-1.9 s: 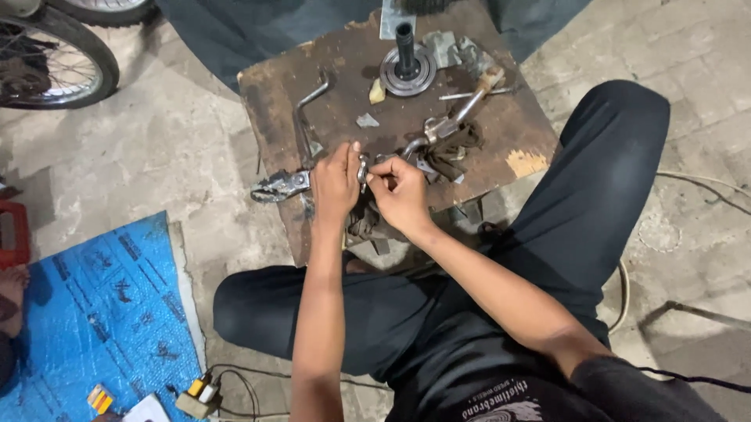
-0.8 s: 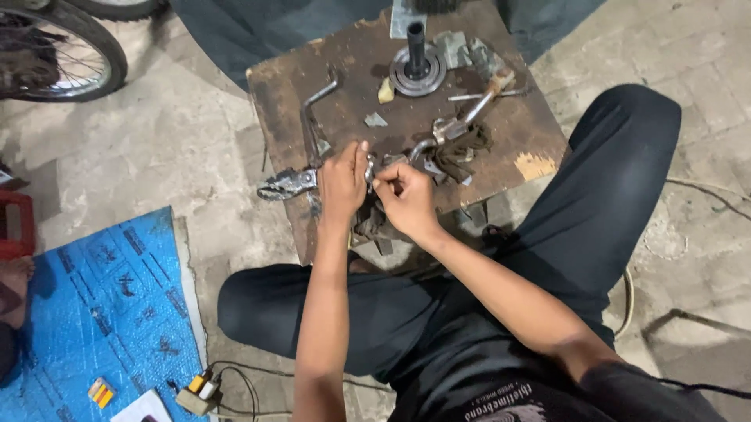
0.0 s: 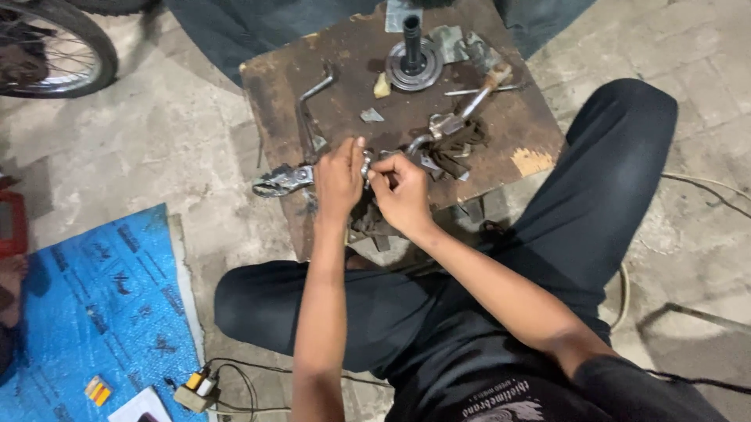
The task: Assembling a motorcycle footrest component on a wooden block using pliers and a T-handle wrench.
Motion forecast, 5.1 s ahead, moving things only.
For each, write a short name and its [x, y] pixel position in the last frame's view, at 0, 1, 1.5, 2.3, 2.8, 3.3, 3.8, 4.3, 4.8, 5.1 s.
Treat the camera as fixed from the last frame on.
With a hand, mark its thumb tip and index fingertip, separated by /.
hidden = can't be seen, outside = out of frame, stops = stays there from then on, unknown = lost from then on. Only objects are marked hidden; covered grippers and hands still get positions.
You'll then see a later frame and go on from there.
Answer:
right hand: [373, 172]/[371, 167] [371, 171]/[370, 166] [367, 172]/[367, 167] [368, 168]/[367, 164] [376, 171]/[372, 167] [376, 167]/[374, 163] [379, 177]/[374, 174] [401, 158]/[392, 150] [372, 217]/[375, 157] [381, 199]/[373, 174]

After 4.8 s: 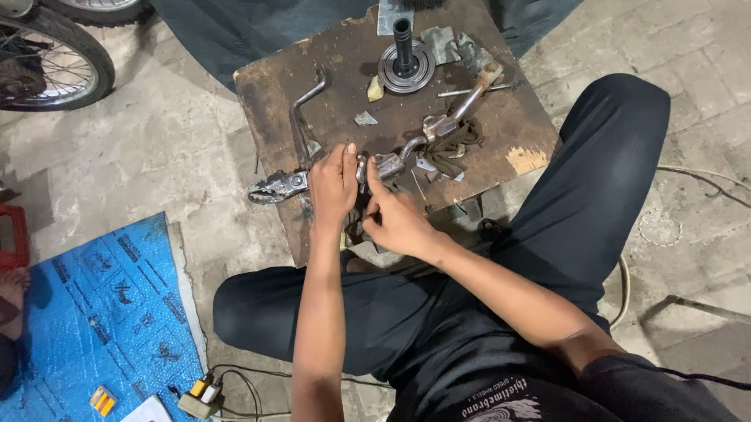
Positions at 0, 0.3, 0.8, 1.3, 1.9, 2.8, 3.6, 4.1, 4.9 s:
right hand: [371, 221]/[373, 161] [380, 203]/[371, 178] [374, 181]/[367, 171] [369, 186]/[363, 180] [373, 179]/[370, 173] [373, 178]/[367, 177] [375, 179]/[372, 172] [375, 178]/[373, 171] [369, 185]/[365, 181]

